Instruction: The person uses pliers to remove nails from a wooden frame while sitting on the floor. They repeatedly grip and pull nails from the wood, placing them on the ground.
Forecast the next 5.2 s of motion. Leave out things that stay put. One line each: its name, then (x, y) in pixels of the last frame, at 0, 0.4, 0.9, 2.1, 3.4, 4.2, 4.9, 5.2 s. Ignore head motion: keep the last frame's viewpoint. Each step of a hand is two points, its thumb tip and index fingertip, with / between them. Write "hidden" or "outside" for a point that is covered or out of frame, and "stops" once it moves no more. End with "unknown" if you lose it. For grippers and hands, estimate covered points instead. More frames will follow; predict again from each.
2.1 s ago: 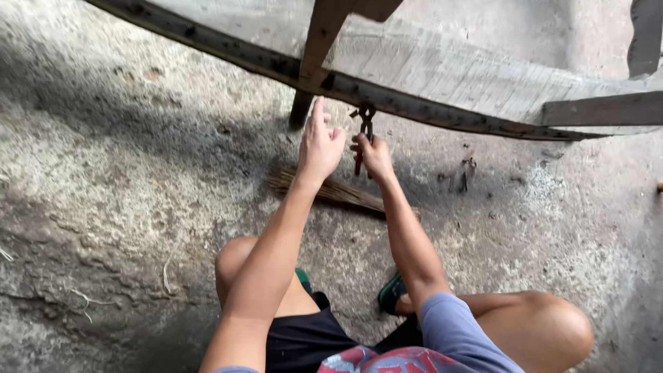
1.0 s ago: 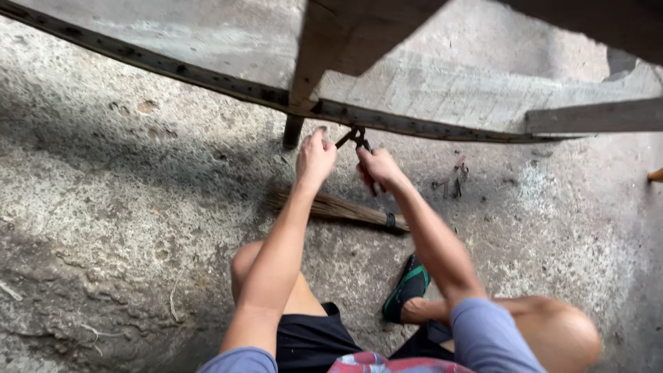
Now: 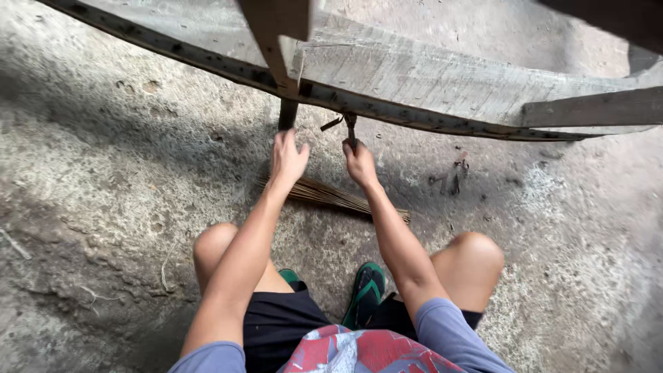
metal pincer pliers with orange handles: (351, 136) (343, 127) (353, 133) (366, 134) (369, 132) (372, 139) (399, 121) (392, 139)
small dark nailed strip: (330, 124) (330, 124) (330, 124) (330, 124) (330, 124) (330, 124) (359, 123) (362, 132)
left hand: (305, 142)/(293, 125) (314, 151)/(298, 133) (324, 138)/(307, 121) (325, 138)/(308, 113) (371, 173)/(366, 172) (363, 163)/(361, 155) (339, 140)/(338, 129) (337, 144)/(329, 134)
right hand: (345, 142)/(346, 139) (338, 138)/(340, 135) (348, 141)/(347, 138) (361, 134)/(361, 144) (362, 132)/(359, 142) (369, 143)/(364, 148) (399, 134)/(410, 145) (388, 144)/(389, 151)

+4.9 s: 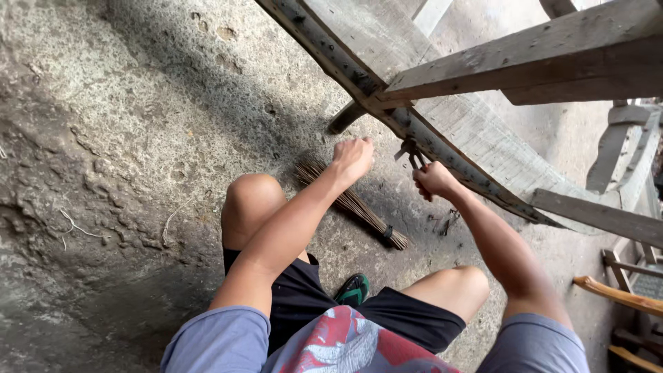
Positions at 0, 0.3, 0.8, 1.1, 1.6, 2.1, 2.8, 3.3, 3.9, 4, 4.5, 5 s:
metal pincer pliers with orange handles: (418, 165) (401, 176) (393, 166) (390, 163) (392, 163) (446, 181) (468, 255) (466, 265) (433, 265) (432, 262) (426, 256) (420, 258)
small dark nailed strip: (400, 153) (390, 160) (387, 152) (386, 151) (385, 146) (424, 180) (452, 236) (454, 249) (456, 264) stops
left hand: (360, 156)/(362, 146) (355, 158)/(351, 146) (354, 167)/(347, 155) (355, 169)/(348, 156) (359, 169)/(354, 153) (359, 156)/(360, 137) (344, 161)/(336, 141) (396, 164)/(397, 143) (409, 140)/(400, 138) (408, 141)/(395, 139) (387, 134)/(381, 134) (380, 139)/(376, 139)
right hand: (413, 176)/(418, 189) (396, 178)/(393, 184) (390, 171)/(386, 175) (388, 170)/(381, 168) (386, 165)/(384, 176) (443, 197)/(453, 210) (471, 258)/(478, 251) (465, 262)/(457, 267) (430, 270)/(427, 273) (429, 267)/(426, 269) (423, 262)/(421, 264) (418, 263)/(415, 264)

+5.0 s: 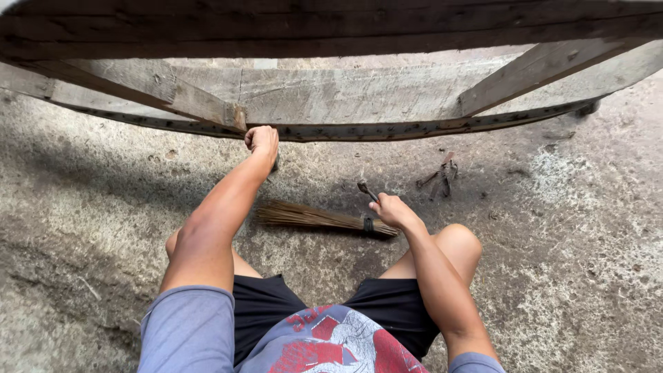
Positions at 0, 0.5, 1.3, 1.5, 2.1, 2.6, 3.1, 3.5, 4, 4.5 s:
metal pincer pliers with orange handles: (375, 199) (376, 202) (386, 201) (375, 203) (346, 186) (352, 185) (350, 189) (357, 187) stops
left hand: (265, 145)/(259, 148) (262, 147)/(256, 148) (257, 149)/(252, 149) (257, 150)/(253, 150) (260, 146)/(255, 138) (259, 146)/(254, 145) (258, 148)/(252, 150) (256, 140)/(249, 138) (251, 153)/(244, 152) (259, 156)/(252, 156)
right hand: (370, 204)/(381, 207) (371, 209)/(381, 212) (378, 207)/(389, 212) (368, 206)/(380, 211) (345, 186)/(346, 201) (350, 182)/(348, 194) (348, 188)/(350, 201) (353, 189)/(357, 203) stops

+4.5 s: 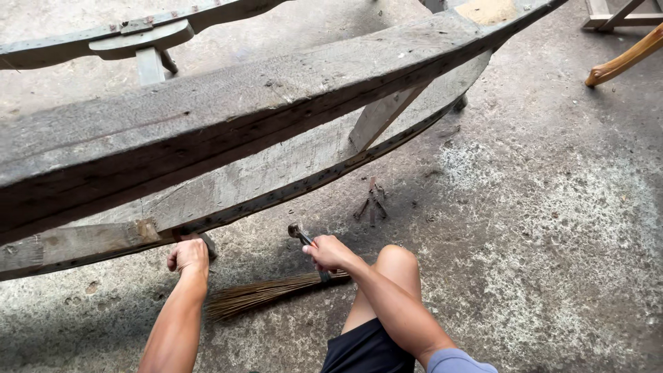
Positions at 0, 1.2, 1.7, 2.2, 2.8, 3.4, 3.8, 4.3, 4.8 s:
metal pincer pliers with orange handles: (308, 242) (243, 251) (244, 258) (254, 249) (252, 258) (244, 255) (225, 257) (220, 251) (228, 248)
left hand: (193, 250)/(185, 254) (22, 280)/(6, 276) outside outside (9, 256)/outside outside (119, 260)/(79, 267) (141, 243)/(130, 235) (143, 243)/(130, 237)
right hand: (305, 247)/(316, 258) (248, 249)/(241, 253) (237, 255)/(243, 265) (249, 257)/(251, 251) (251, 267)/(263, 271) (245, 266)/(249, 271) (223, 263)/(227, 264) (214, 255)/(224, 257) (221, 253)/(234, 255)

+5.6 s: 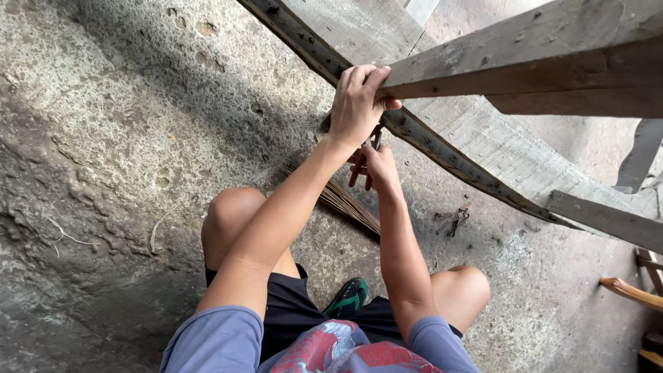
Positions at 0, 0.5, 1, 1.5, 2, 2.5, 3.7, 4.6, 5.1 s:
metal pincer pliers with orange handles: (368, 155) (368, 150) (380, 153) (377, 149) (373, 146) (370, 143) (360, 175) (378, 147) (378, 146)
left hand: (404, 101)/(383, 68) (406, 100)/(386, 69) (410, 98)/(390, 68) (410, 96)/(391, 68) (405, 92)/(388, 68) (399, 82)/(381, 59) (398, 83)/(381, 60) (407, 87)/(385, 59) (403, 79)/(385, 52)
right hand: (366, 144)/(361, 148) (362, 146)/(358, 151) (370, 142)/(367, 148) (361, 133)/(364, 140) (364, 129)/(366, 127) (362, 142)/(369, 135) (357, 170)/(351, 180) (372, 140)/(368, 153) (361, 130)/(368, 125)

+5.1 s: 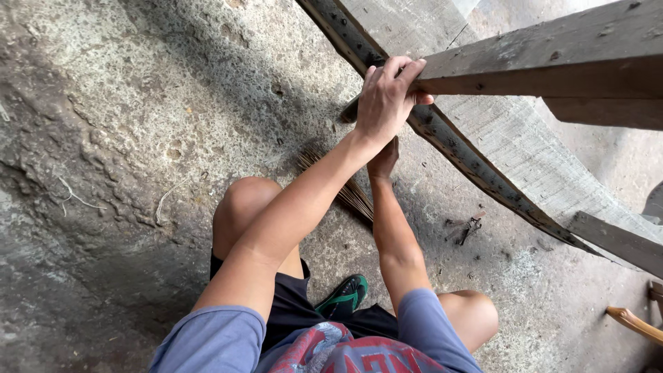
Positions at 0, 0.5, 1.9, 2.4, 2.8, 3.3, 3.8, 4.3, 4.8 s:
right hand: (376, 137)/(383, 132) (391, 152)/(383, 160) (377, 146)/(380, 157) (368, 132)/(375, 125) (387, 153)/(382, 161) (373, 145)/(373, 158) (378, 137)/(375, 142) (381, 154)/(375, 165) (373, 146)/(381, 148)

